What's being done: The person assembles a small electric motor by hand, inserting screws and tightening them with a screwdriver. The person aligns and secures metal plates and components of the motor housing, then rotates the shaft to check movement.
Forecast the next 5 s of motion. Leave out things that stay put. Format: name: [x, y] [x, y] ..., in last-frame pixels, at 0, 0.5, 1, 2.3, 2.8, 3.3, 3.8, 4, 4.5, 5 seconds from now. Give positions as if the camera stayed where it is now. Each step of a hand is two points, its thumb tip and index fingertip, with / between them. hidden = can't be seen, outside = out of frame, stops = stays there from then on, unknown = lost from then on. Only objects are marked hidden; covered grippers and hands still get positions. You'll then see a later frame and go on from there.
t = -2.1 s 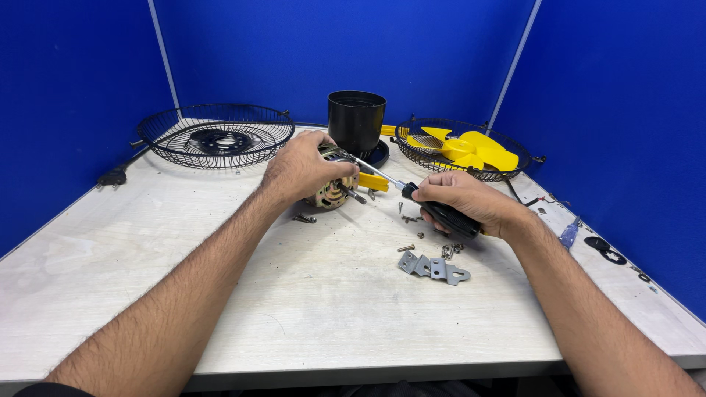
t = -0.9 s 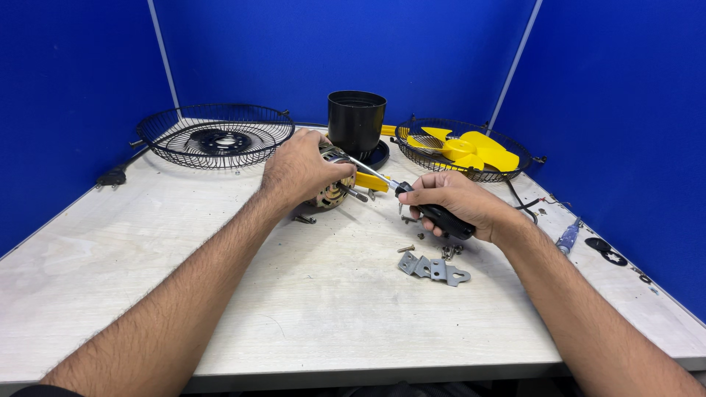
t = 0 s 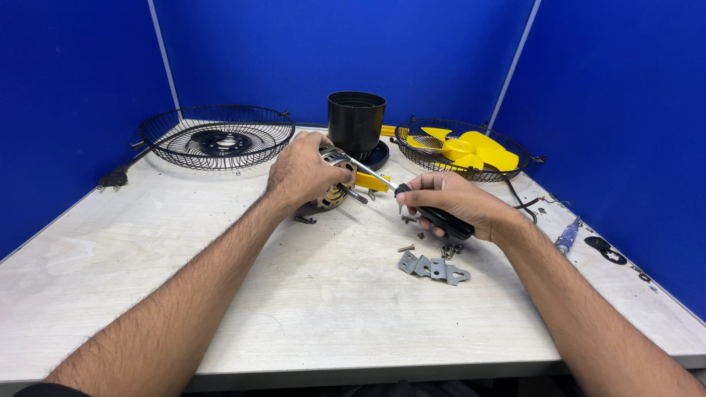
black-handled screwdriver: [419, 202] [416, 201] [416, 187] [413, 177] [416, 187] [409, 182] [407, 185] [409, 183] [411, 189] [411, 192]
right hand: [402, 197]/[407, 204] [399, 203]/[410, 200] [408, 198]/[419, 188] [403, 183]/[421, 183] [400, 183]/[415, 197] [404, 189]/[414, 195] [404, 193]/[416, 196] [403, 191]/[415, 191] [399, 188]/[409, 199] [400, 195]/[409, 193]

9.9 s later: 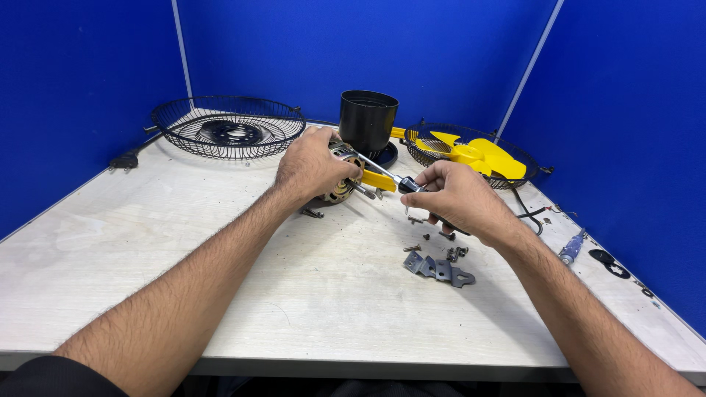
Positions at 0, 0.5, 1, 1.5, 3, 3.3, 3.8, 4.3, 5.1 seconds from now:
black-handled screwdriver: [415, 192] [417, 195] [418, 198] [418, 198] [426, 207] [433, 212] [459, 209] [464, 222] [464, 229]
thin metal screw: hidden hidden hidden hidden [364, 150] [373, 162] [417, 170] [407, 185] [413, 191]
right hand: [408, 199]/[418, 197] [406, 192]/[414, 196] [406, 185]/[410, 198] [404, 191]/[410, 200] [409, 193]/[406, 207] [418, 197]/[414, 207] [448, 201]/[449, 209] [446, 211]/[452, 221] [436, 191]/[432, 182]

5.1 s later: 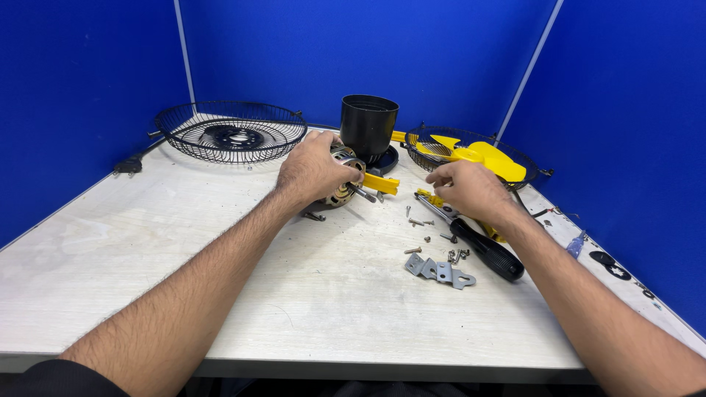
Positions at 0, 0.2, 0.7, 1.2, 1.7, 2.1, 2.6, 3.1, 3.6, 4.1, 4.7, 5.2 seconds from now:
small yellow plastic housing half: hidden hidden [473, 209] [473, 209] [481, 196] [501, 198] [488, 211] stops
large yellow plastic housing half: [493, 233] [493, 233] [493, 233] [493, 233] [506, 224] [519, 240] stops
thin metal screw: [415, 194] [416, 195] [435, 185] [455, 197] [474, 208] [474, 208] [470, 208] [448, 253] stops
metal motor housing screw: hidden hidden hidden hidden hidden hidden hidden hidden [450, 248] [381, 159] [354, 159] [354, 159]
right hand: [438, 194]/[434, 186] [425, 199]/[424, 197] [433, 195]/[435, 191] [492, 204]/[495, 200] [493, 204]/[492, 196] [516, 202]/[514, 195] [477, 210]/[477, 206] [450, 253]/[451, 246] [456, 250]/[460, 246] [390, 165]/[391, 165] [363, 158]/[363, 159] [361, 159]/[361, 157]

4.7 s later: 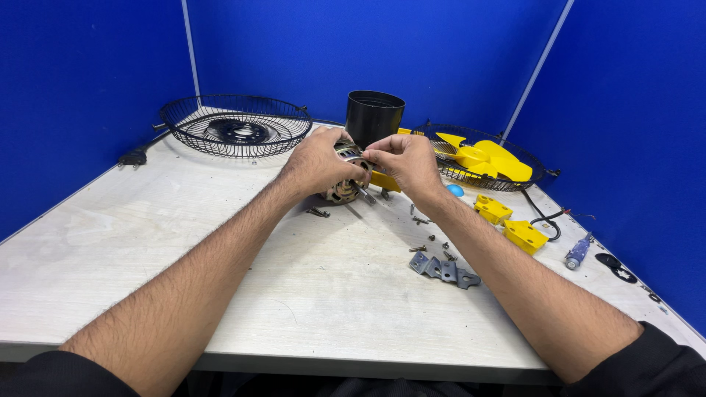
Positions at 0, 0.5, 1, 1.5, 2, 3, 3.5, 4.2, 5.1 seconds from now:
left hand: [367, 181]/[344, 147] [366, 183]/[345, 148] [368, 181]/[344, 146] [365, 177]/[344, 143] [368, 185]/[351, 147] [367, 186]/[349, 151] [359, 136]/[349, 152] [350, 128]/[351, 139] [355, 140]/[350, 149]

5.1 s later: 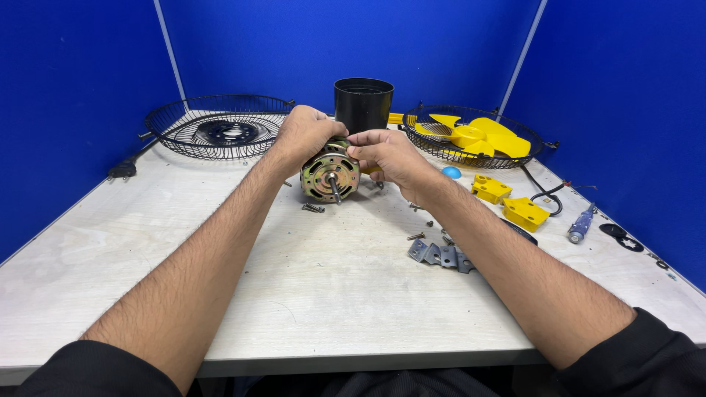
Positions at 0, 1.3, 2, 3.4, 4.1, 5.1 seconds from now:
black-handled screwdriver: [514, 230] [514, 230] hidden [469, 215] [448, 191] [417, 201]
left hand: [342, 131]/[337, 142] [344, 137]/[342, 144] [344, 149]/[343, 148] [356, 175]/[333, 142] [360, 170]/[331, 138] [361, 168]/[330, 140]
right hand: [351, 150]/[347, 146] [351, 153]/[354, 148] [359, 155]/[359, 154] [471, 227]/[484, 214] [447, 185]/[443, 199] [415, 196]/[409, 204]

